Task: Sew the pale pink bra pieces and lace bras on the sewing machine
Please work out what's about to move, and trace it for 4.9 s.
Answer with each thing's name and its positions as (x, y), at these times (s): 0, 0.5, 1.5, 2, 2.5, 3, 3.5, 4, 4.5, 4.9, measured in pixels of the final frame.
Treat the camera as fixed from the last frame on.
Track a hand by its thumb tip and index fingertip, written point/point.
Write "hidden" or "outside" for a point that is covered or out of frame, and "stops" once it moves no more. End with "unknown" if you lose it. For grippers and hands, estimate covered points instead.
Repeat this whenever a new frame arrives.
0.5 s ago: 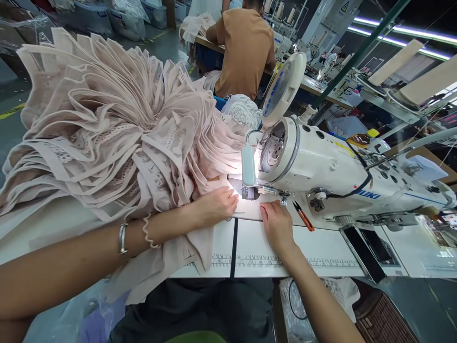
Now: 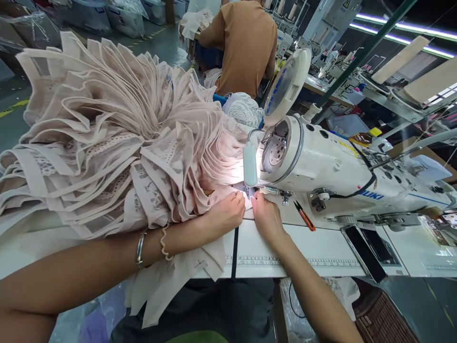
pale pink bra piece: (213, 250) (212, 253) (214, 251) (214, 252) (213, 249) (213, 247) (208, 238) (209, 235) (208, 239) (208, 242)
left hand: (235, 206)/(240, 204) (239, 215)/(251, 209) (241, 206)/(240, 212) (247, 208)/(249, 206) (243, 207)/(249, 203) (242, 205)/(248, 199) (235, 198)/(236, 203) (240, 194)/(239, 203) (242, 201)/(244, 205) (242, 203)/(238, 211)
right hand: (256, 200)/(255, 200) (256, 203)/(254, 205) (257, 205)/(246, 196) (262, 206)/(249, 193) (263, 206)/(248, 193) (263, 205)/(248, 193) (265, 206)/(248, 197) (263, 206)/(248, 197) (253, 205)/(250, 206) (256, 202)/(250, 207)

